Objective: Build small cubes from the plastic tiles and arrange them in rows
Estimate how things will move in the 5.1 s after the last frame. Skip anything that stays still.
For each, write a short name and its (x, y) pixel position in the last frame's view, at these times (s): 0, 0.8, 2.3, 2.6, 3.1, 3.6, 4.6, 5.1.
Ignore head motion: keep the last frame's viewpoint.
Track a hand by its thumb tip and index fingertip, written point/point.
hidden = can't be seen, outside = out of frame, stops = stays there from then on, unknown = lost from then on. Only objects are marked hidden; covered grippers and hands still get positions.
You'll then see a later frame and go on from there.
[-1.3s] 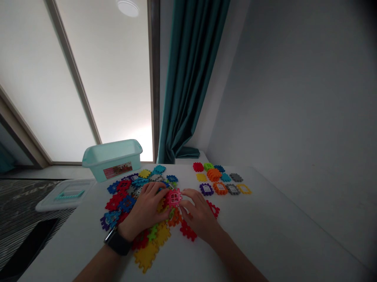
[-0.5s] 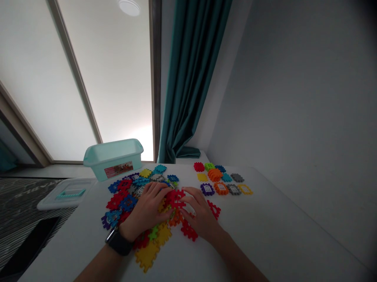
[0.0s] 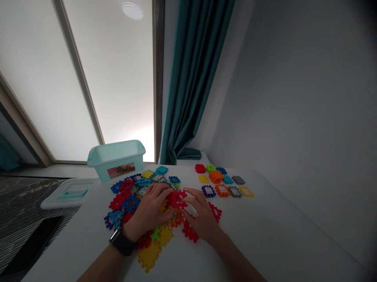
red square tile with window grid: (177, 199) (188, 187) (201, 166) stops
left hand: (171, 207)/(175, 194) (181, 195)/(182, 181) (200, 169)/(197, 165) (200, 169)/(197, 165) (199, 170)/(196, 166) (199, 170)/(196, 166) (196, 172)/(196, 166) (196, 190)/(198, 188)
right hand: (184, 209)/(182, 203) (192, 195)/(189, 185) (225, 184)/(220, 176) (224, 184)/(220, 176) (224, 185)/(219, 177) (224, 185)/(219, 177) (220, 186)/(215, 179) (213, 189)/(207, 184)

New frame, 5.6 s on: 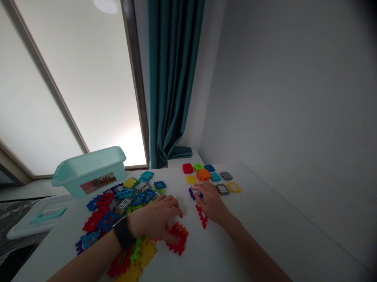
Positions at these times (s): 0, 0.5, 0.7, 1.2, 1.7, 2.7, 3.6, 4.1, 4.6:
red square tile with window grid: (177, 238) (178, 235) (179, 233) (170, 205) (165, 207) (160, 205) (165, 209) stops
left hand: (178, 244)/(184, 221) (174, 249)/(179, 235) (176, 244)/(178, 232) (165, 215)/(169, 201) (158, 218)/(162, 202) (153, 214)/(156, 201) (159, 218)/(161, 205) (158, 219)/(159, 200) (156, 219)/(158, 202)
right hand: (197, 194)/(192, 191) (197, 193)/(192, 194) (197, 193)/(193, 193) (184, 209)/(178, 197) (169, 217)/(164, 199) (176, 214)/(173, 208) (169, 218)/(164, 210) (170, 217)/(166, 208) (172, 216)/(166, 217)

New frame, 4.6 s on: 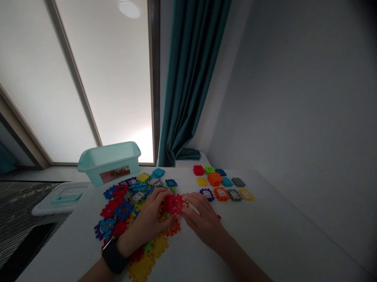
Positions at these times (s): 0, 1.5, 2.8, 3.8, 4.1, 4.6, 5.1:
red square tile with window grid: (176, 204) (178, 207) (178, 206) (180, 207) (179, 205) (173, 212) (173, 212)
left hand: (170, 215)/(173, 198) (171, 215)/(172, 199) (171, 214)/(172, 205) (171, 216)/(172, 204) (168, 210)/(171, 206) (163, 207)/(166, 209) (163, 208)/(167, 208)
right hand: (186, 214)/(181, 213) (185, 218)/(183, 210) (186, 220)/(178, 210) (185, 218)/(180, 208) (184, 217)/(180, 207) (182, 221)/(175, 211) (181, 224)/(173, 215)

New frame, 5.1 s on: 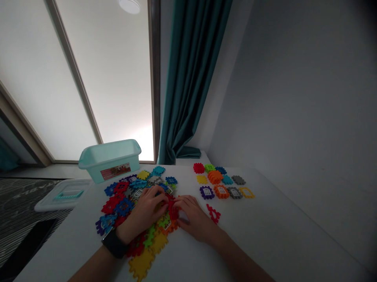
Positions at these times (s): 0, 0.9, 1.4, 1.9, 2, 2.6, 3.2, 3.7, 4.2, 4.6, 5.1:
red square tile with window grid: (173, 208) (176, 203) (179, 206) (180, 208) (180, 208) (177, 203) (181, 191) (193, 171) (198, 165) stops
left hand: (164, 204)/(167, 205) (169, 211)/(171, 197) (171, 204)/(170, 208) (173, 208)/(175, 211) (173, 210)/(177, 212) (169, 212)/(170, 197) (174, 199)/(175, 186) (189, 177)/(188, 171) (195, 168)/(193, 164) stops
right hand: (181, 221)/(173, 212) (186, 210)/(181, 206) (189, 201)/(190, 206) (190, 208)/(184, 210) (191, 210)/(183, 212) (186, 210)/(181, 205) (199, 198)/(193, 191) (221, 184)/(217, 179) stops

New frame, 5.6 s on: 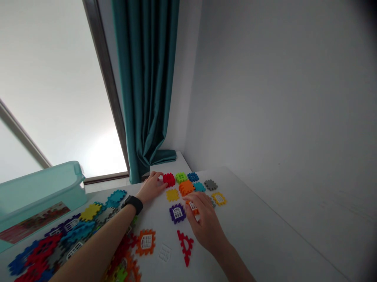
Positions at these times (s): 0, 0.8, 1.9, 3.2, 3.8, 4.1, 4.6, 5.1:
orange tile with white window: (146, 242) (146, 242) (145, 243) (117, 247) (116, 247) (117, 246) (117, 251) (117, 251)
left hand: (166, 184)/(165, 177) (155, 216)/(158, 211) (102, 274)/(113, 266) (106, 267)/(105, 244) (104, 267)/(106, 243) (105, 267)/(108, 243) (106, 269)/(108, 244) (107, 271)/(107, 245)
right hand: (189, 206)/(183, 204) (178, 214)/(172, 212) (148, 253)/(142, 250) (131, 247)/(131, 237) (145, 237)/(142, 231) (142, 231)/(140, 224) (127, 268)/(113, 257) (126, 264)/(115, 259)

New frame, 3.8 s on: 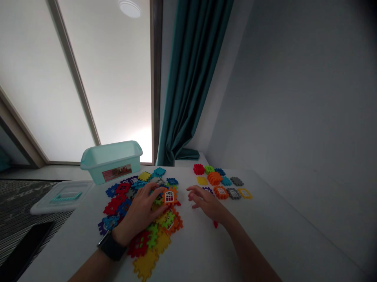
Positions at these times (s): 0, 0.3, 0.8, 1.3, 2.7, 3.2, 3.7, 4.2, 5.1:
orange tile with white window: (170, 197) (170, 197) (171, 198) (172, 198) (175, 202) (173, 202) (172, 199) (172, 199) (192, 203)
left hand: (164, 204)/(165, 191) (165, 205)/(166, 192) (166, 206)/(167, 192) (166, 207)/(167, 191) (168, 202)/(167, 210) (170, 205)/(169, 207) (167, 208)/(167, 199) (166, 209)/(167, 197) (189, 212)/(188, 201)
right hand: (190, 195)/(185, 193) (187, 192)/(183, 189) (180, 208)/(173, 198) (180, 205)/(174, 200) (180, 196)/(178, 199) (181, 202)/(176, 202) (182, 206)/(174, 207) (175, 208)/(173, 199) (197, 212)/(192, 201)

